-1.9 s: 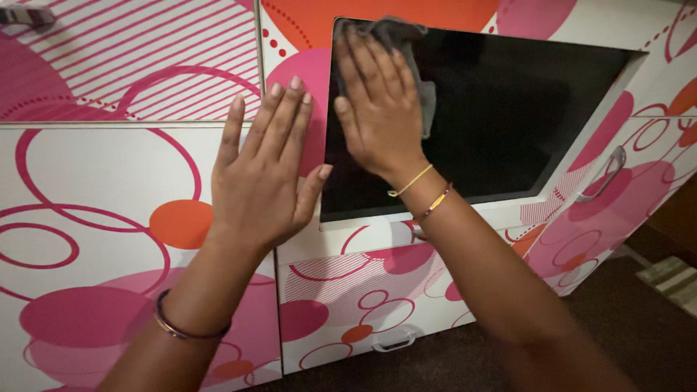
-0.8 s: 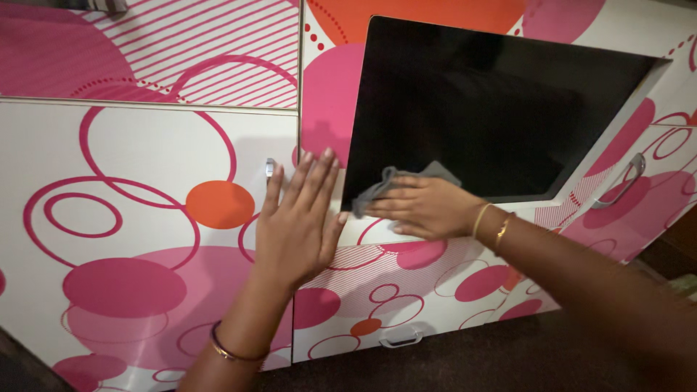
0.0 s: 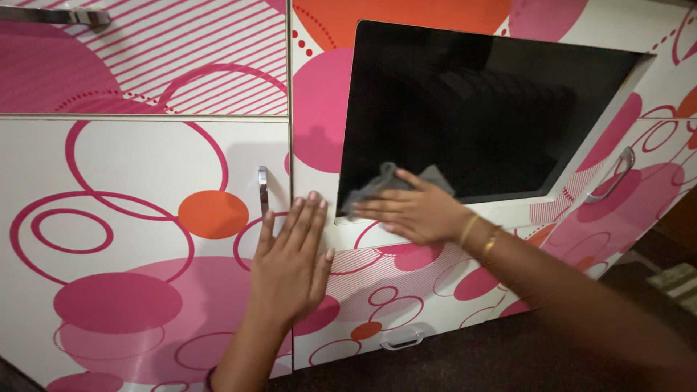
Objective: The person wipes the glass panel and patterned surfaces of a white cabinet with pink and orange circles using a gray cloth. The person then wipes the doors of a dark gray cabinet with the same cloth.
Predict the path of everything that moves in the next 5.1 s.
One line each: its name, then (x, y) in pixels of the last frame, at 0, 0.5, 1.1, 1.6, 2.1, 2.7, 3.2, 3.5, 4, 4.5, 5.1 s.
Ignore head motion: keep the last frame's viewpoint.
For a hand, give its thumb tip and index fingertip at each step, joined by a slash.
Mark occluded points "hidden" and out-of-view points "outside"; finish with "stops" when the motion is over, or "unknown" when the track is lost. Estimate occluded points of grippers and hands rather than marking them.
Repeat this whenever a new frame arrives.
gray cloth: (394, 187) (488, 114) (490, 122) (388, 106) (502, 69) (609, 85) (566, 147) (536, 178) (470, 181) (370, 194) (511, 179)
left hand: (327, 249)/(320, 202) (323, 250)/(322, 203) (325, 247)/(322, 203) (326, 248)/(319, 202) (315, 257)/(307, 209) (312, 257)/(304, 210) (313, 259)/(303, 211) (313, 256)/(302, 208) (315, 256)/(303, 206) (312, 252)/(297, 202) (308, 259)/(297, 209)
right hand: (385, 228)/(359, 210) (460, 142)/(471, 105) (456, 143)/(477, 109) (357, 140)/(360, 99) (465, 94)/(489, 51) (590, 80)/(627, 61) (559, 133)/(583, 128) (541, 153)/(557, 174) (472, 164)/(495, 193) (390, 182)/(410, 192) (524, 158)/(524, 171)

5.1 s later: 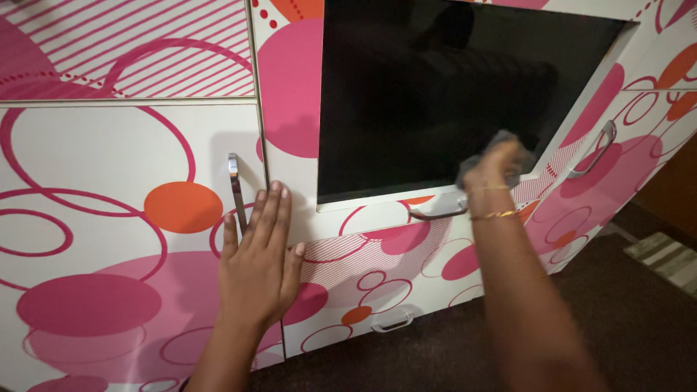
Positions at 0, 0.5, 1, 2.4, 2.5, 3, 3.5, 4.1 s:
gray cloth: (497, 159) (542, 147) (440, 107) (364, 101) (367, 120) (364, 192) (416, 196) (509, 197)
left hand: (295, 243)/(281, 192) (296, 245)/(284, 194) (297, 248)/(288, 198) (287, 245)/(268, 192) (287, 246)/(268, 192) (288, 245)/(269, 192) (279, 245)/(259, 192) (273, 241)/(254, 192)
right hand: (509, 137)/(508, 152) (534, 123)/(561, 124) (404, 126)/(424, 88) (335, 145)/(333, 99) (338, 165)/(335, 122) (353, 240)/(329, 213) (409, 236)/(392, 210) (499, 228)/(491, 194)

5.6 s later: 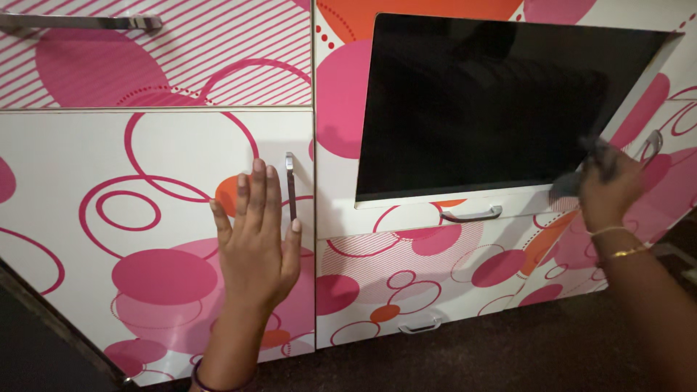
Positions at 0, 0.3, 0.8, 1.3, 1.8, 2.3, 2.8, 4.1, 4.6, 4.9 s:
gray cloth: (588, 163) (557, 186) (527, 201) (411, 184) (270, 91) outside outside (134, 56) (73, 71) (0, 71)
left hand: (293, 221)/(267, 171) (290, 221)/(263, 172) (280, 220)/(250, 171) (240, 203)/(205, 162) (227, 204)/(193, 159) (220, 207)/(187, 162) (207, 201)/(174, 156) (200, 196)/(180, 156) (182, 209)/(163, 161) (133, 216)/(137, 168)
right hand: (592, 164)/(596, 167) (556, 187)/(568, 169) (524, 194)/(527, 186) (436, 156)/(406, 143) (261, 141)/(264, 70) (181, 41)/outside (207, 9)/outside (105, 122)/(101, 19) (84, 121)/(24, 50) (22, 111)/outside

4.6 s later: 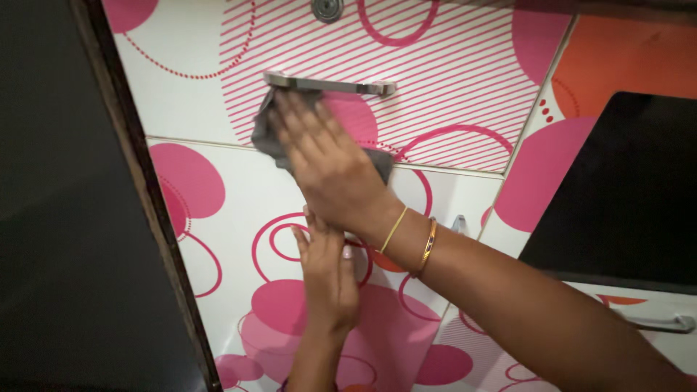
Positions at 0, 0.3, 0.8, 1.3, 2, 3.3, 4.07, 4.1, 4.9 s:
gray cloth: (303, 131) (260, 128) (149, 44) (85, 71) (198, 197) (362, 251) (395, 317) (397, 316) (433, 280)
left hand: (344, 249)/(335, 205) (313, 249)/(316, 208) (248, 231)/(241, 183) (171, 245)/(159, 193) (172, 253)/(131, 211) (241, 255)/(227, 208) (239, 253)/(224, 205) (240, 253)/(225, 205) (234, 256)/(220, 207)
right hand: (296, 168)/(280, 115) (260, 156)/(231, 95) (117, 98)/outside (95, 110)/(29, 43) (189, 226)/(157, 187) (327, 261)/(356, 238) (362, 330)/(391, 303) (365, 329)/(392, 301) (417, 303)/(410, 287)

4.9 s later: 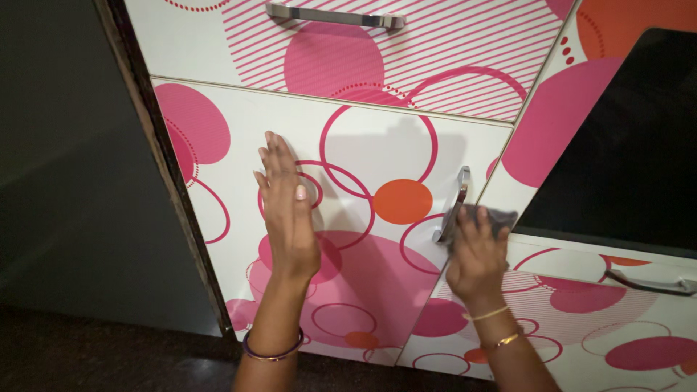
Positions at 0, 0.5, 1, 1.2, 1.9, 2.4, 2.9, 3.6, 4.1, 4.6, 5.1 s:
gray cloth: (479, 223) (502, 160) (479, 225) (465, 255) (396, 251) (319, 244) (262, 271) (319, 283) (356, 250) (352, 322) (358, 356)
left hand: (298, 185)/(279, 137) (296, 183)/(277, 136) (294, 185)/(274, 138) (291, 185)/(269, 138) (254, 175)/(272, 138) (163, 185)/(180, 142) (154, 201)/(169, 160) (180, 192)/(195, 150) (263, 204)/(246, 166) (295, 223)/(281, 187) (288, 228)/(273, 185)
right hand: (461, 245)/(455, 229) (480, 193)/(476, 169) (452, 247)/(457, 238) (438, 276)/(444, 261) (362, 272)/(370, 241) (288, 264)/(294, 232) (247, 298)/(235, 272) (309, 297)/(290, 273) (344, 272)/(325, 249) (352, 347)/(336, 321) (369, 369)/(340, 365)

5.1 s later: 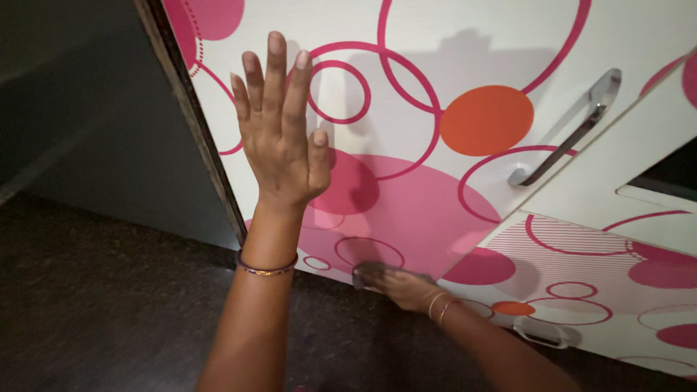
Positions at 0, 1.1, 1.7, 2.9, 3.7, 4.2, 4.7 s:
gray cloth: (379, 275) (386, 230) (333, 237) (329, 256) (296, 236) (291, 238) (278, 240)
left hand: (320, 121)/(302, 55) (313, 130)/(309, 57) (293, 131)/(282, 54) (229, 119)/(190, 29) (165, 124)/(118, 46) (163, 127)/(122, 67) (167, 133)/(114, 116)
right hand: (390, 288)/(361, 282) (376, 243)/(356, 222) (324, 261)/(311, 245) (346, 268)/(322, 260) (297, 267)/(282, 239) (297, 268)/(280, 245) (286, 273)/(266, 237)

